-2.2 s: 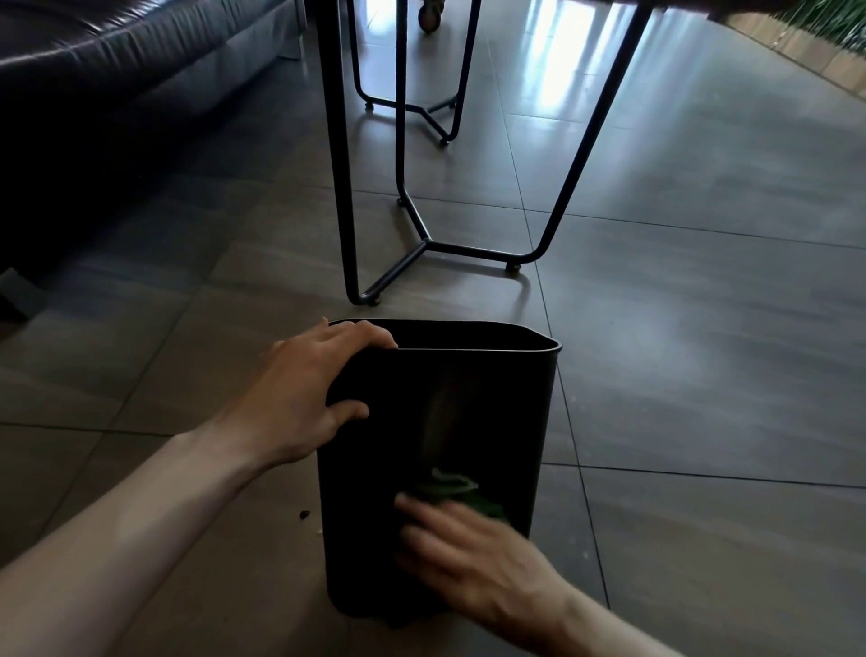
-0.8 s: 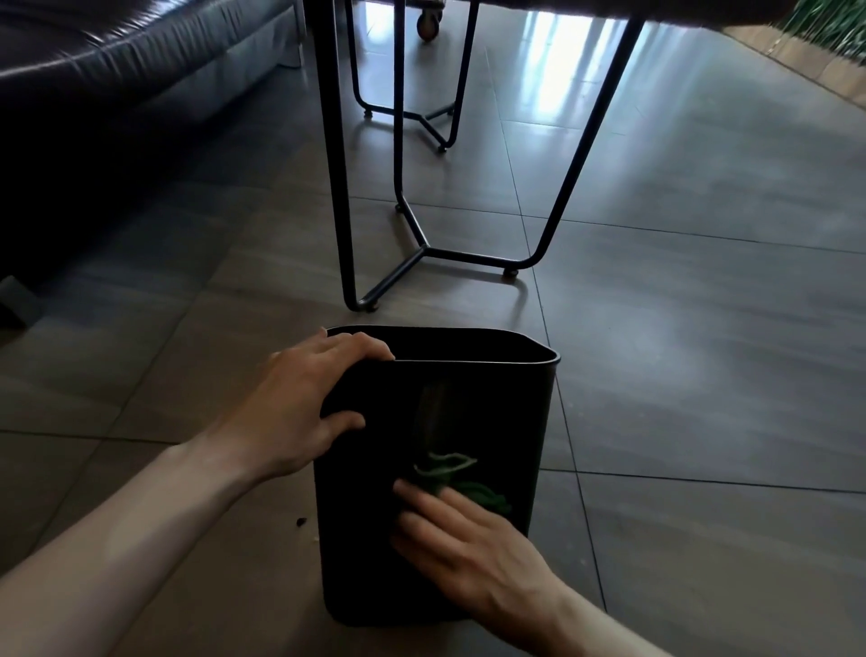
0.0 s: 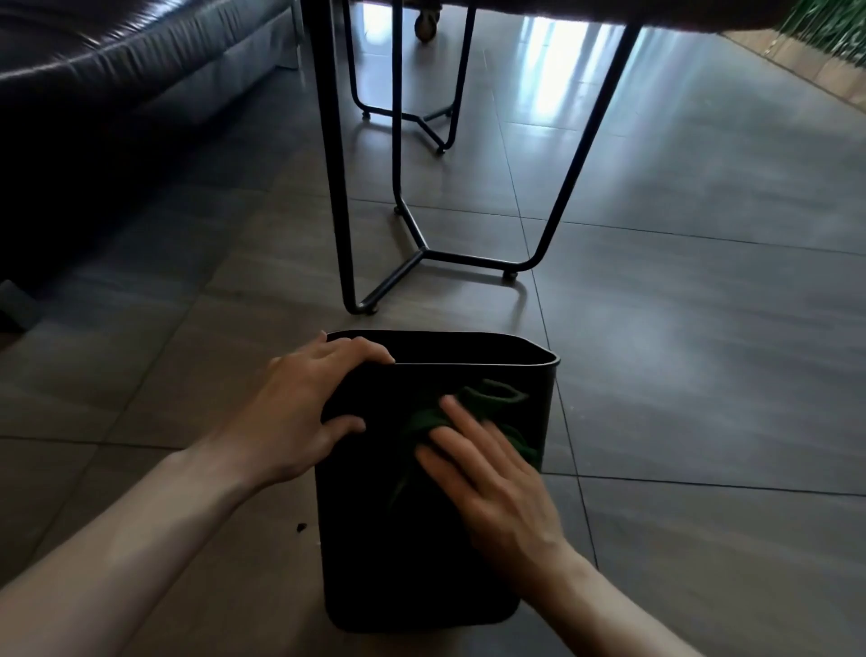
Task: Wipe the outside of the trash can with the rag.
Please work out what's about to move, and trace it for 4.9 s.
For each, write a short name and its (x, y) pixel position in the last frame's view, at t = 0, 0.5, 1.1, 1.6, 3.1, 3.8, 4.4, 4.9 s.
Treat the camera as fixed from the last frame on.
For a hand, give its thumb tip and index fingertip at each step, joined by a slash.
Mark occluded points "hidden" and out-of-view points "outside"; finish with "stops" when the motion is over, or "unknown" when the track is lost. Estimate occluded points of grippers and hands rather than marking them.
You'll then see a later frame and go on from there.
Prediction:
black trash can: (433, 481) (439, 484) (392, 502) (428, 511) (455, 519) (464, 522) (463, 517) (463, 515)
green rag: (470, 428) (489, 481) (587, 393) (578, 456) (480, 556) (474, 420) (482, 429) (478, 422)
left hand: (366, 430)/(393, 365) (370, 433)/(398, 366) (284, 445)/(307, 386) (348, 405)/(373, 338) (410, 431)/(447, 340) (411, 425)/(456, 345) (417, 423)/(459, 340) (408, 421)/(454, 339)
right hand: (441, 466)/(425, 440) (469, 517)/(443, 494) (561, 415)/(544, 332) (509, 400)/(536, 398) (478, 617)/(436, 614) (476, 475)/(441, 449) (471, 510)/(436, 490) (466, 498)/(438, 469)

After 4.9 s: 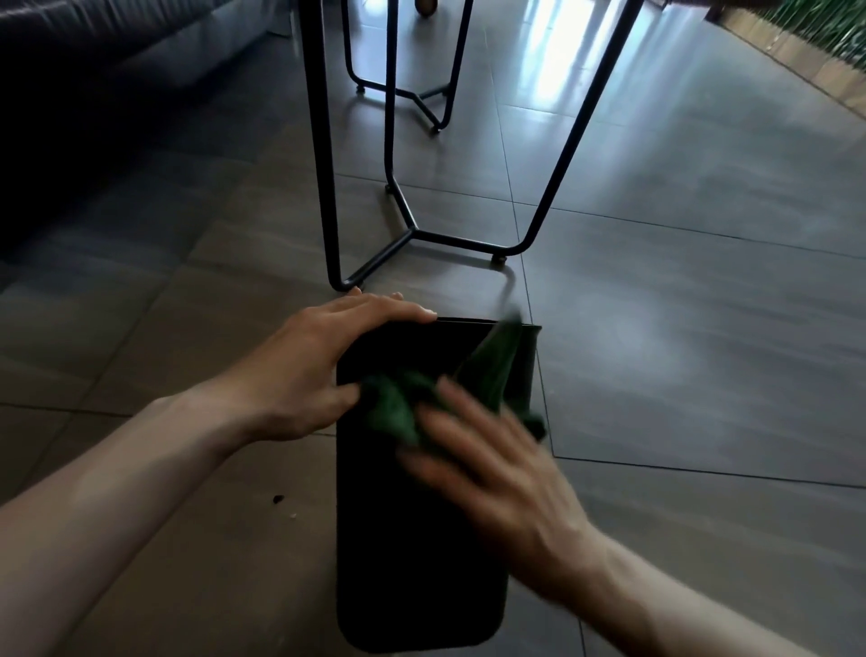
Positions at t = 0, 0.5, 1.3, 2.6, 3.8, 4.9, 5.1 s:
green rag: (453, 394) (455, 374) (416, 539) (453, 533) (491, 340) (485, 491) (460, 575)
left hand: (382, 390)/(431, 309) (386, 384)/(426, 302) (395, 396)/(438, 309) (396, 400)/(440, 314) (397, 409)/(444, 327) (395, 405)/(445, 320) (399, 408)/(448, 322)
right hand: (438, 468)/(411, 439) (435, 446)/(410, 408) (452, 503)/(429, 485) (434, 552)/(390, 525) (498, 379)/(481, 341) (445, 521)/(410, 511) (458, 613)/(429, 603)

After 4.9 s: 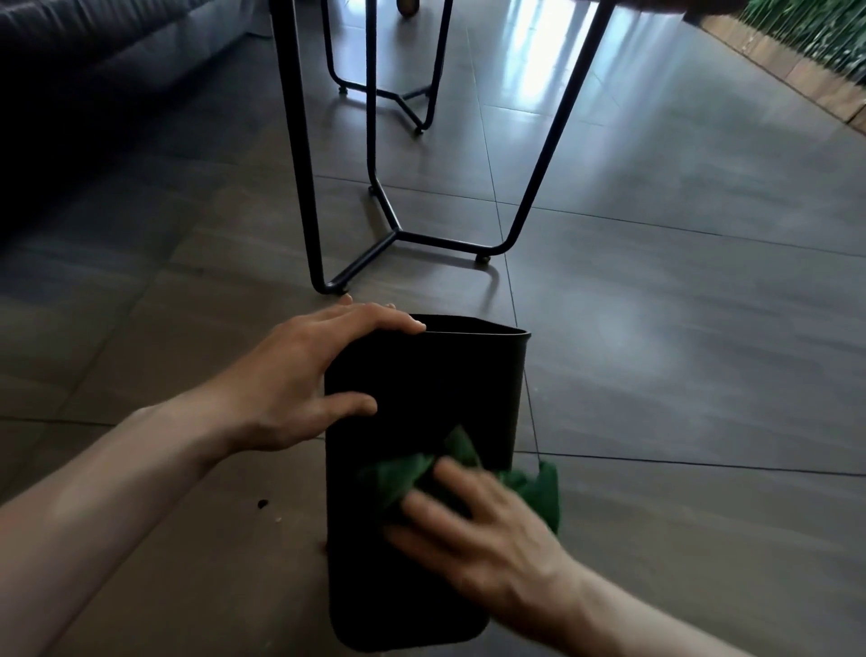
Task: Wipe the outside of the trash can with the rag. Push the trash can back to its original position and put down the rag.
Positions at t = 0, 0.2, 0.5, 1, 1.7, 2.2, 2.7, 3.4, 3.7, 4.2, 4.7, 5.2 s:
black trash can: (421, 480) (423, 481) (406, 483) (367, 480) (346, 460) (419, 361) (434, 364) stops
green rag: (463, 488) (440, 571) (582, 451) (590, 416) (528, 431) (562, 431) (568, 449) (615, 402) (621, 386) (657, 167) hidden hidden
left hand: (372, 406)/(419, 321) (375, 409)/(421, 322) (357, 405)/(407, 322) (292, 405)/(333, 346) (253, 366)/(223, 271) (293, 300)/(338, 290) (335, 305)/(347, 280) (330, 273)/(318, 258) (390, 304)/(359, 249) (750, 241)/(595, 118) unknown
right hand: (424, 519)/(389, 510) (439, 609)/(410, 600) (600, 423)/(566, 398) (539, 347)/(553, 359) (492, 372)/(492, 388) (535, 364)/(536, 367) (537, 374)/(544, 375) (587, 336)/(588, 343) (600, 330)/(598, 323) (681, 115)/(667, 81) unknown

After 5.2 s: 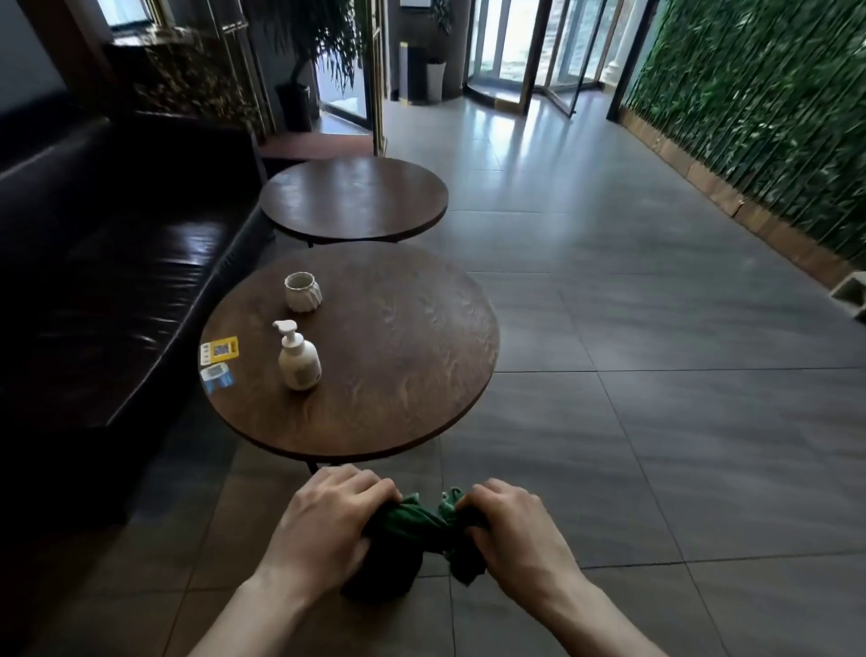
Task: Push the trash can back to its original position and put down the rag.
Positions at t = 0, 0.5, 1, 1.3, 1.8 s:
green rag: (429, 528) (417, 425) (416, 361) (414, 338) (409, 351)
left hand: (369, 555)/(400, 519) (367, 444)/(389, 420) (378, 373)/(396, 359) (386, 351)/(398, 332) (417, 367)/(407, 337)
right hand: (470, 519)/(455, 503) (448, 420)/(442, 413) (443, 351)/(435, 349) (429, 332)/(428, 328) (427, 374)/(418, 338)

